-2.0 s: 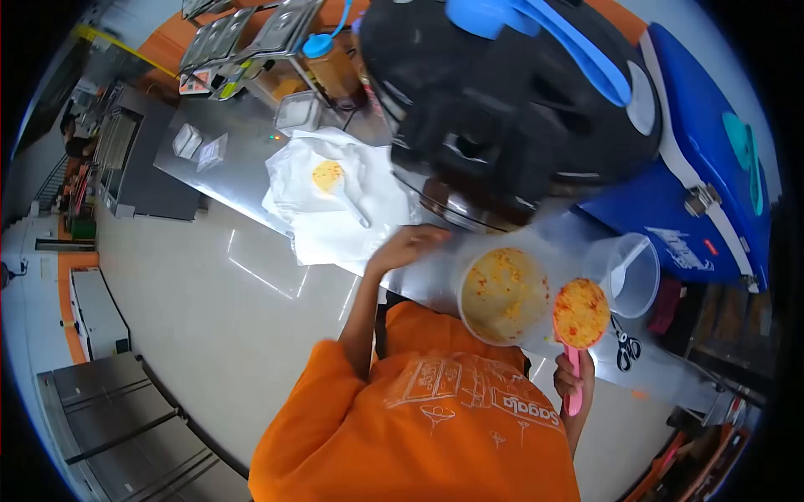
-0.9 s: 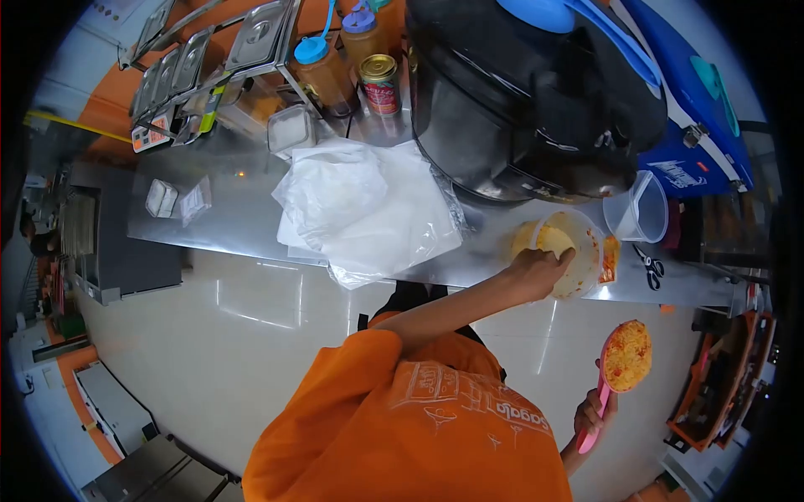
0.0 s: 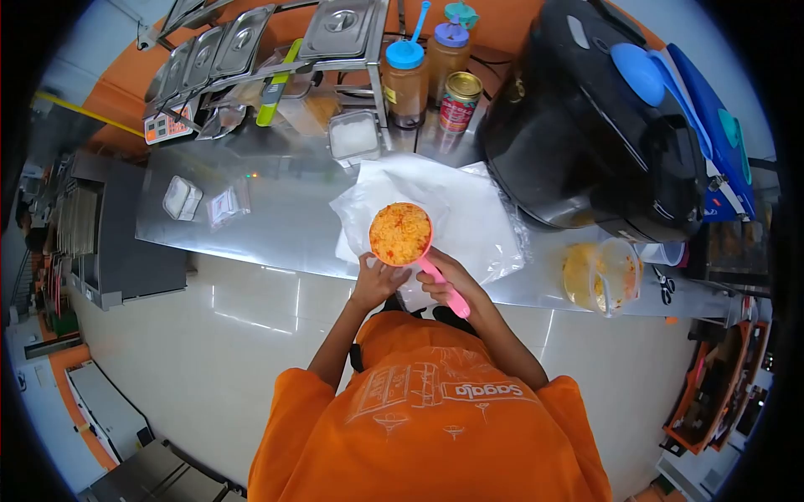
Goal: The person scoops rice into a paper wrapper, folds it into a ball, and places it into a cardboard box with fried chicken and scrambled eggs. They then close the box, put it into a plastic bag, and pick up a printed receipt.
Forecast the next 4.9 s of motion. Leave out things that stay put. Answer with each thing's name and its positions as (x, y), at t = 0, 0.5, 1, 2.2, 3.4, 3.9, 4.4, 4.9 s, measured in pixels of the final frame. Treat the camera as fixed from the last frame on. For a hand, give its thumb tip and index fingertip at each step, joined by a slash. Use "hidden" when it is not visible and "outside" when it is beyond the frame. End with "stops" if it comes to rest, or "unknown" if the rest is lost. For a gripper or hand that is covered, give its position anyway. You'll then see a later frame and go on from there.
pink plastic rice scoop: (410, 246) (411, 228) (391, 235) (407, 239) (414, 221) (402, 224) (386, 237) (391, 234)
thin white paper wrapper: (377, 213) (381, 234) stops
left hand: (399, 279)/(409, 270) (374, 288)/(383, 279) (364, 290)/(372, 280) (361, 292)/(361, 288) (358, 266)/(360, 255) (357, 265)/(362, 256) (356, 264)/(368, 253) (350, 265)/(359, 249)
right hand: (426, 254)/(419, 256) (427, 244)/(435, 223) (410, 255)/(408, 230) (429, 262)/(430, 239) (435, 229)/(439, 212) (423, 234)/(427, 212) (401, 261)/(405, 233) (411, 264)/(399, 239)

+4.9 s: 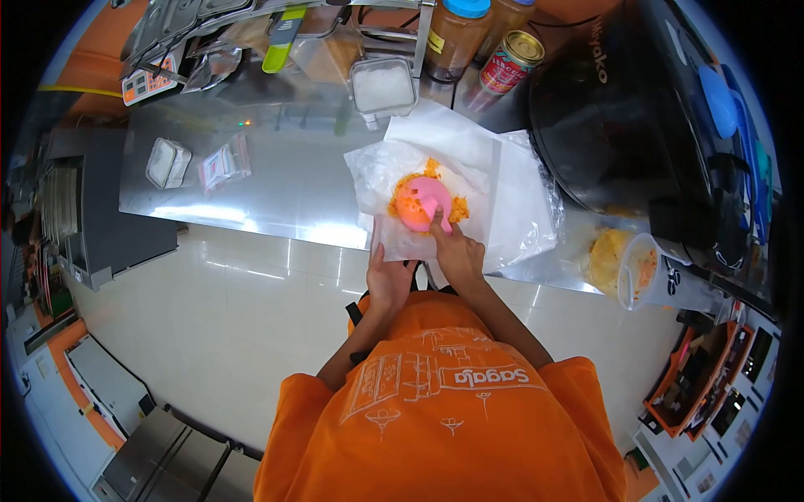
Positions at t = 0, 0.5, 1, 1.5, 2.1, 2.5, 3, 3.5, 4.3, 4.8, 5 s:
pink plastic rice scoop: (425, 205) (429, 198) (434, 176) (428, 194) (431, 202) (429, 206) (430, 204) (432, 199) (653, 296) stops
thin white paper wrapper: (404, 201) (403, 200) (406, 204) (410, 208) (411, 215) (414, 215) (417, 212) (421, 218) (430, 220) stops
left hand: (381, 243)/(389, 221) (373, 247)/(380, 229) (382, 242)/(376, 227) (379, 245)/(378, 226) (410, 154)/(408, 139) (410, 150)/(408, 147) (420, 159)/(418, 155) (411, 167)/(411, 161) (410, 176)/(413, 172) (403, 181)/(407, 175) (401, 184)/(405, 176)
right hand: (446, 240)/(435, 211) (447, 232)/(436, 206) (457, 195)/(463, 167) (449, 217)/(449, 185) (447, 234)/(450, 201) (446, 243)/(438, 216) (446, 237)/(436, 214) (448, 237)/(443, 208) (659, 301)/(671, 298) stops

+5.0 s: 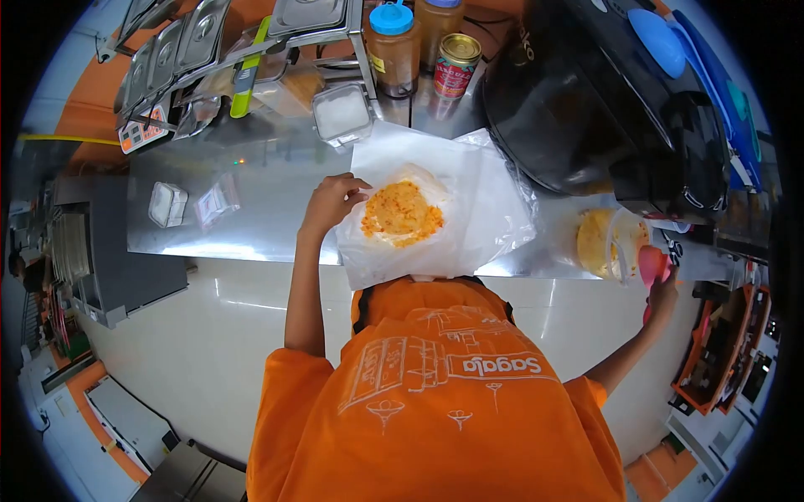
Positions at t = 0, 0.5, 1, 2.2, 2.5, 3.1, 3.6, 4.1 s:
pink plastic rice scoop: (653, 269) (619, 245) stops
left hand: (365, 199)/(367, 190) (360, 208)/(367, 199) (350, 220)/(358, 217) (354, 259)/(359, 237) (351, 240)/(352, 231) (345, 225)/(342, 239) (353, 224)/(350, 220) (371, 217)/(364, 209)
right hand: (659, 275)/(670, 265) (551, 207)/(550, 180) (451, 199)/(445, 197) (452, 214)/(445, 212) (447, 226)/(442, 218) (451, 198)/(454, 199) (442, 199)/(443, 198) (435, 202)/(429, 194)

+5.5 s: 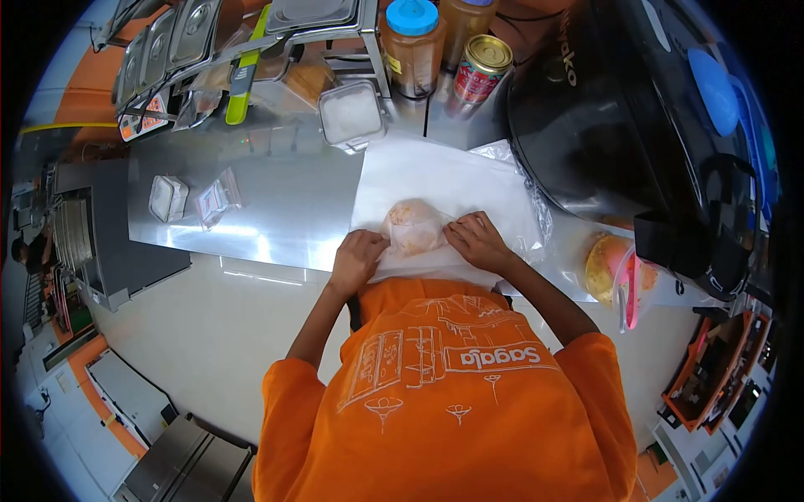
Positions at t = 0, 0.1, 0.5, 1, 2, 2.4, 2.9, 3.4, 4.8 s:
thin white paper wrapper: (413, 228) (412, 230) (413, 227) (412, 225) (416, 230) (413, 233) (409, 234) (501, 270) (674, 290)
left hand: (378, 258)/(384, 242) (377, 254)/(380, 240) (381, 257)/(387, 246) (384, 243)/(381, 234) (385, 237)/(379, 225) (380, 238)/(382, 228) (377, 212)/(382, 204) (469, 236)/(475, 228) (670, 268)/(666, 255)
right hand: (460, 242)/(451, 229) (458, 240)/(448, 229) (459, 230)/(450, 227) (450, 226)/(439, 211) (454, 235)/(449, 223) (442, 241)/(441, 232) (426, 218)/(416, 215) (530, 261)/(504, 247) (651, 294)/(656, 275)

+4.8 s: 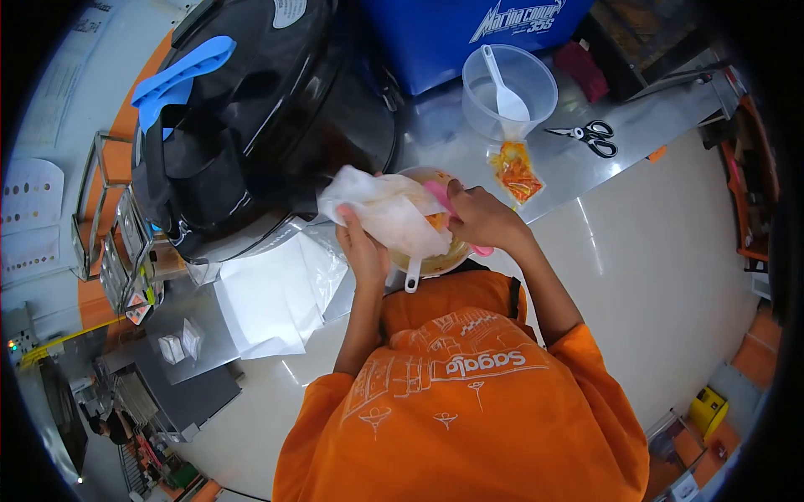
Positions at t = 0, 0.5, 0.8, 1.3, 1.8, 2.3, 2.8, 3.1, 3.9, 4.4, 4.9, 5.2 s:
pink plastic rice scoop: (442, 198) (454, 194) (458, 179) (459, 208) (472, 232) (472, 232) (472, 232) (472, 232) (472, 232) (472, 232) (447, 222) (437, 190)
thin white paper wrapper: (387, 211) (407, 208) (415, 195) (393, 222) (394, 220) (383, 238) (226, 315) (190, 324) (183, 287) stops
left hand: (339, 205)/(362, 185) (361, 188)/(396, 177) (362, 173)/(408, 157) (320, 234)/(314, 194) (309, 241)/(321, 219) (367, 286)/(332, 254) (211, 318)/(213, 308) (174, 328)/(179, 321) (190, 300)/(177, 300) (278, 313)/(268, 287) (292, 282)/(281, 266) (322, 290)/(318, 276)
right hand: (451, 219)/(455, 189) (467, 220)/(465, 194) (489, 208)/(479, 186) (474, 232)/(472, 217) (432, 309)/(422, 271) (390, 259)/(386, 235) (250, 351)/(237, 330) (240, 326)/(231, 303) (262, 330)/(257, 315) (290, 305)/(279, 292) (469, 231)/(471, 214) (469, 210)/(473, 192)

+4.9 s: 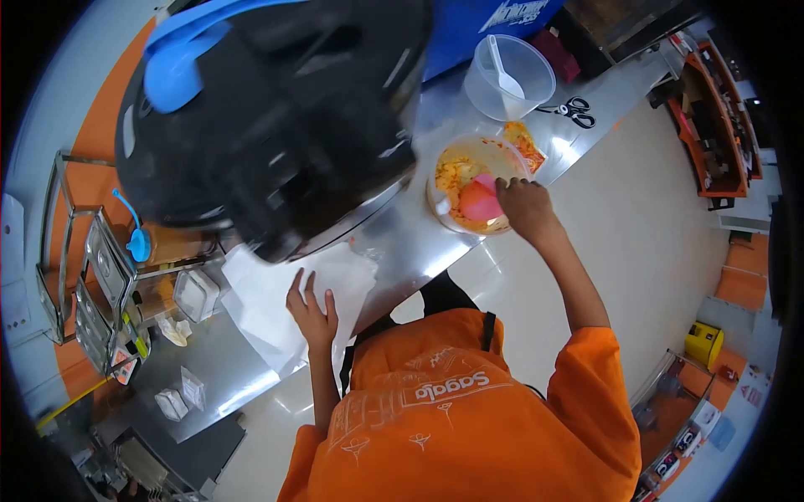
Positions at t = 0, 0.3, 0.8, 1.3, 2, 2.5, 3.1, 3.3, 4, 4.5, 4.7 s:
pink plastic rice scoop: (482, 198) (477, 166) (488, 172) (470, 179) (466, 205) (463, 193) (489, 230) (494, 224) (492, 210) (521, 214) (525, 212)
white rice paddle with orange rice on it: (443, 205) (443, 205) (456, 208) (440, 266) (403, 217) (427, 193) (465, 188) (459, 184) (479, 176) (449, 160) (469, 148)
clear plastic tub of orange rice: (479, 184) (479, 184) (479, 184) (479, 184) (476, 204) (473, 214) (493, 221) (492, 224) (497, 222) (484, 223) (490, 227)
left hand: (327, 291)/(311, 275) (361, 293)/(353, 278) (472, 205)/(464, 191) (471, 261)/(465, 246) (449, 205)/(441, 194) (442, 191)/(432, 177) (486, 186)/(473, 172) (490, 185)/(473, 174) (511, 170)/(498, 165) (526, 165)/(515, 168) (549, 171)/(532, 175)
right hand: (511, 202)/(508, 187) (516, 180)/(516, 164) (533, 182)/(520, 155) (509, 188)/(497, 158) (499, 203)/(483, 177) (504, 199)/(481, 168) (500, 236)/(488, 231) (516, 228)/(505, 232) (499, 209)/(495, 212) (542, 211)/(524, 211) (545, 211)/(534, 213)

